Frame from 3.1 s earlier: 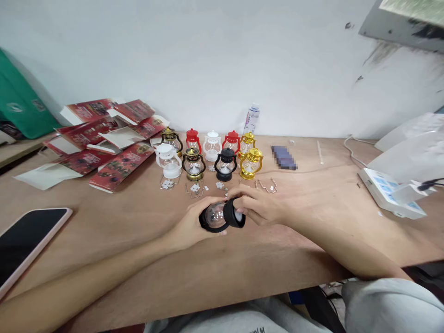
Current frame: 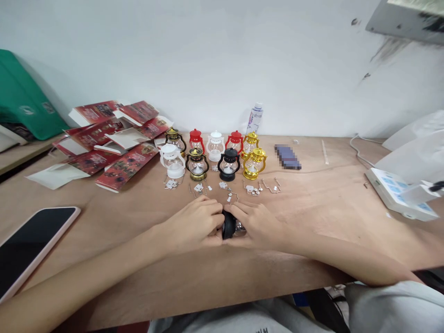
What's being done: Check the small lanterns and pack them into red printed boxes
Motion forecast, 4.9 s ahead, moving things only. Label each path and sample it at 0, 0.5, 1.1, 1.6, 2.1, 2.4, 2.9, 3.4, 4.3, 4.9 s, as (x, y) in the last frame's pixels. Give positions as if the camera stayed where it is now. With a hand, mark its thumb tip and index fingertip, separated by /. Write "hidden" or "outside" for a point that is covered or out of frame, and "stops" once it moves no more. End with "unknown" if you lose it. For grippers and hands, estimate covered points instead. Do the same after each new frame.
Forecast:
black mini lantern: (232, 225) (233, 226) (234, 231) (235, 228) (235, 223) (237, 220) (289, 209) (353, 220) (232, 196) (218, 222)
left hand: (226, 231)/(216, 231) (223, 231)/(214, 233) (222, 230)/(215, 240) (224, 231)/(217, 238) (221, 228)/(214, 236) (224, 222)/(219, 230) (236, 192)/(229, 199) (283, 184)/(276, 187) (213, 214)/(210, 187) (227, 237)/(224, 207)
right hand: (223, 238)/(225, 219) (223, 243)/(226, 221) (225, 247)/(225, 223) (226, 246)/(223, 216) (224, 243)/(221, 212) (224, 244)/(224, 212) (292, 195)/(268, 188) (316, 202)/(278, 205) (229, 217)/(234, 181) (225, 247)/(217, 209)

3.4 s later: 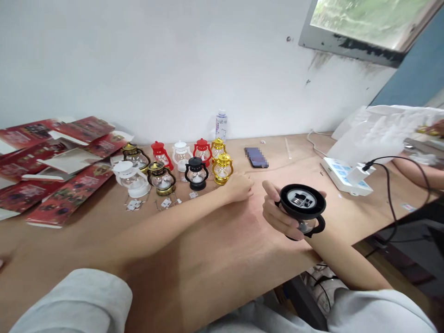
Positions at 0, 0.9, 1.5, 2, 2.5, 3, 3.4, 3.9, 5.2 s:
black mini lantern: (303, 211) (191, 209) (181, 240) (179, 229) (183, 233) (184, 234) (183, 233) (182, 232) (182, 221)
left hand: (252, 185)/(247, 190) (179, 231)/(175, 202) (194, 254)/(189, 221) (189, 236)/(188, 217) (191, 244)/(190, 222) (194, 245)/(189, 224) (194, 245)/(189, 225) (194, 243)/(190, 224) (184, 230)/(178, 210)
right hand: (272, 200)/(245, 208) (189, 232)/(193, 194) (187, 268)/(175, 227) (189, 221)/(195, 225) (190, 222)/(198, 227) (194, 219)/(199, 226) (192, 223)/(196, 225) (187, 223)/(205, 225) (195, 214)/(188, 219)

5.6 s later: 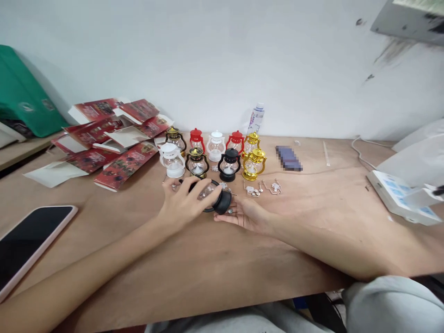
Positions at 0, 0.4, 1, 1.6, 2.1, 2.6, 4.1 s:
black mini lantern: (210, 196) (220, 177) (208, 183) (208, 185) (224, 200) (256, 175) (272, 162)
left hand: (207, 195)/(219, 189) (215, 174)/(231, 176) (199, 172)/(217, 174) (199, 175)/(214, 173) (218, 189)/(234, 181) (241, 222)/(257, 220) (194, 196)/(200, 192)
right hand: (225, 200)/(217, 201) (230, 188)/(236, 195) (274, 182)/(269, 183) (275, 174)/(273, 173) (215, 231)/(212, 192) (248, 195)/(251, 169) (272, 187)/(275, 181)

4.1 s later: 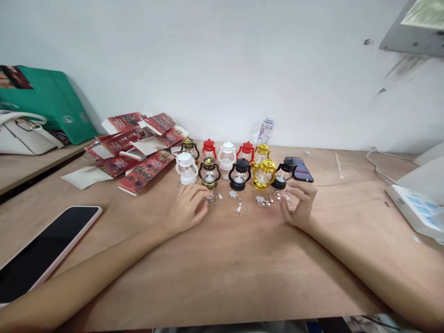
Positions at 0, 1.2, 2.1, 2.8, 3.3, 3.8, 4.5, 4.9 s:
black mini lantern: (240, 174) (240, 174) (240, 174) (237, 174) (256, 166) (279, 192) (251, 252) (264, 228)
bent wire lantern handle: (239, 209) (240, 211) (233, 223) (231, 226) (231, 227) (233, 227) hidden hidden
left hand: (207, 202)/(212, 199) (225, 201)/(227, 203) (230, 204)/(231, 202) (227, 208)/(228, 209) (227, 207)/(227, 208) (229, 213)/(231, 214) (233, 237)/(235, 239) (233, 236)/(233, 242)
right hand: (283, 196)/(287, 191) (246, 221)/(248, 226) (233, 217)/(236, 211) (246, 171)/(230, 163) (261, 172)/(269, 166) (258, 207)/(262, 197) (247, 242)/(248, 225) (243, 244)/(247, 227)

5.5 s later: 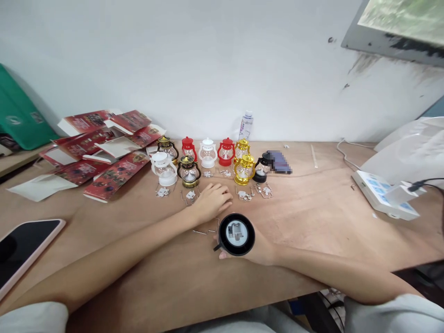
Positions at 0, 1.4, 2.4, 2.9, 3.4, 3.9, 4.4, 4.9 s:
silver button battery: hidden (226, 185) (233, 220) hidden hidden hidden hidden hidden
silver button battery: (219, 200) (219, 200) (219, 197) (219, 195) (224, 181) (234, 228) hidden hidden
left hand: (230, 203)/(229, 201) (226, 185)/(226, 190) (231, 212)/(232, 213) (215, 195)/(217, 195) (223, 186)/(223, 189) (233, 223)/(232, 232) (231, 262)/(244, 222) (249, 190)/(250, 193)
right hand: (218, 262)/(218, 233) (219, 249)/(221, 224) (219, 247)/(222, 223) (220, 250)/(224, 230) (217, 250)/(222, 226) (221, 241)/(228, 228) (220, 244)/(221, 221) (218, 252)/(220, 225)

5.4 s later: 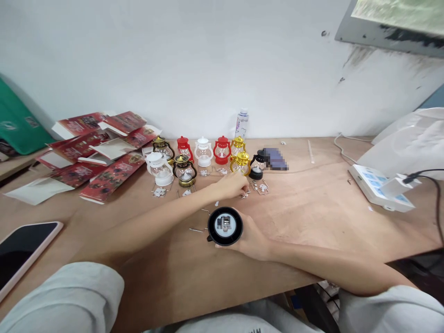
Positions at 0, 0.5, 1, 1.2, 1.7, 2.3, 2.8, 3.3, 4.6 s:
silver button battery: (246, 191) (234, 184) (211, 169) (223, 182) (232, 195) (230, 213) (229, 216) (226, 216) (230, 216)
left hand: (242, 193)/(244, 195) (237, 185)/(243, 189) (212, 171)/(211, 175) (224, 184)/(223, 187) (228, 197)/(233, 201) (227, 208)/(226, 220) (223, 212)/(223, 221) (219, 214)/(221, 220) (232, 220)/(222, 204)

